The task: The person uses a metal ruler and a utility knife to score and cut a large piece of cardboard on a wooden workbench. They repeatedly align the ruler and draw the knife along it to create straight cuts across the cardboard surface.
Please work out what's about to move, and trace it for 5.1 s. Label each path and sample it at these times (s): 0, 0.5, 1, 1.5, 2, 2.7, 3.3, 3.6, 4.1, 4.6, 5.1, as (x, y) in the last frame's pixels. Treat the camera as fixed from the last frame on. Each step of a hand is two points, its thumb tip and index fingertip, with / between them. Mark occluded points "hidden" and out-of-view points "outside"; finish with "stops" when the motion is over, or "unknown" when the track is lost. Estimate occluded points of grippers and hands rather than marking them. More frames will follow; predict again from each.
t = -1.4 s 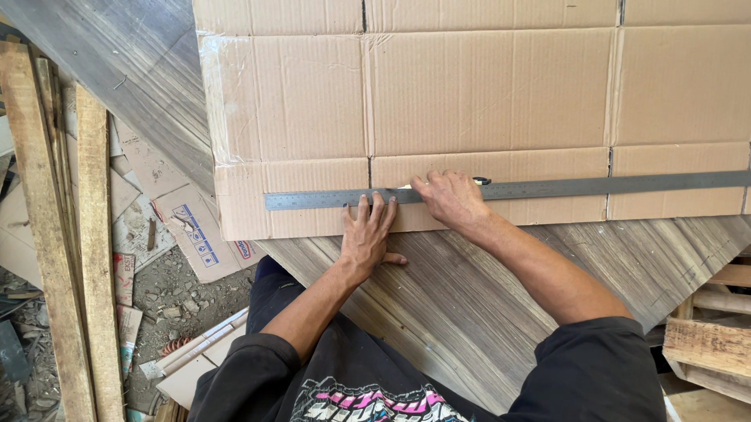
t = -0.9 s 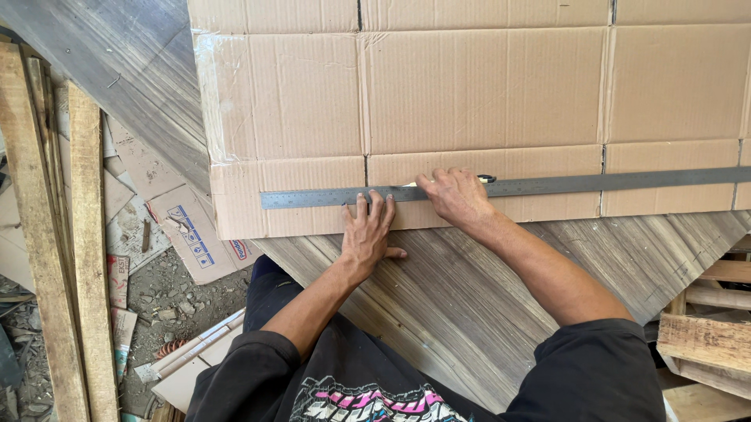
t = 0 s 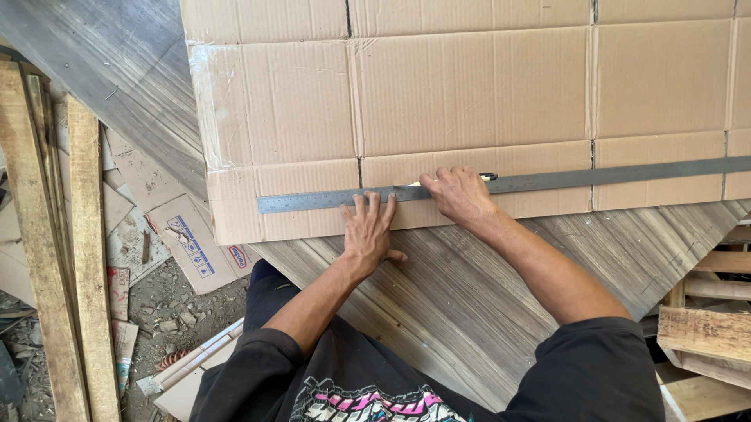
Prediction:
yellow and black utility knife: (452, 181) (455, 179) (464, 178) (473, 179) (482, 179) (497, 178) (506, 179) (508, 177) (513, 175) (527, 177) (528, 174)
left hand: (406, 263)/(391, 197) (416, 268)/(403, 199) (416, 262)/(405, 199) (415, 257)/(413, 195) (431, 269)/(425, 197) (438, 265)/(428, 202) (440, 266)/(441, 197) (444, 267)/(442, 197) (437, 250)/(443, 194) (441, 262)/(447, 193) (457, 255)/(461, 191)
right hand: (435, 189)/(429, 181) (438, 188)/(430, 180) (447, 186)/(441, 181) (456, 187)/(449, 180) (465, 186)/(458, 179) (478, 184)/(472, 177) (486, 184)/(479, 178) (487, 184)/(481, 177) (494, 181)/(489, 178) (506, 180)/(501, 179) (507, 178)/(502, 177)

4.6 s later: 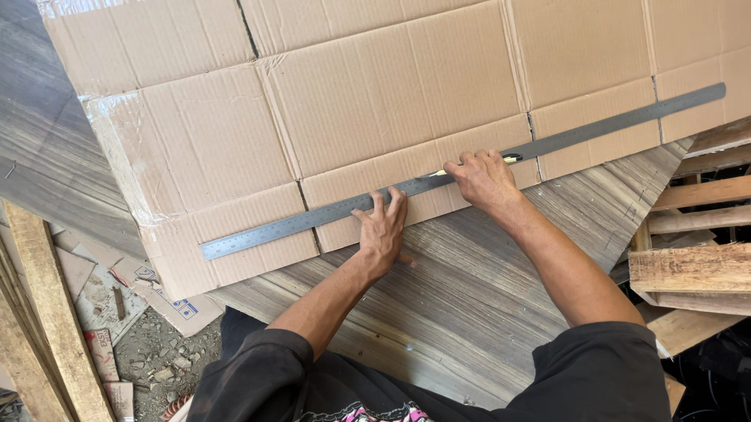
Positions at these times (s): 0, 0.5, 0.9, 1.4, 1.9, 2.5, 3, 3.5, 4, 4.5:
yellow and black utility knife: (476, 165) (477, 162) (480, 161) (484, 160) (491, 160) (476, 177) (462, 198) (463, 212) stops
left hand: (410, 267)/(402, 198) (424, 257)/(415, 193) (420, 250)/(417, 191) (420, 254)/(417, 190) (419, 252)/(416, 191) (422, 259)/(417, 194) stops
right hand: (458, 172)/(453, 171) (458, 170)/(454, 170) (461, 170)/(459, 170) (467, 168)/(462, 169) (469, 167)/(468, 165) (471, 195)/(466, 158) (441, 188)/(443, 166) (438, 187)/(435, 178) stops

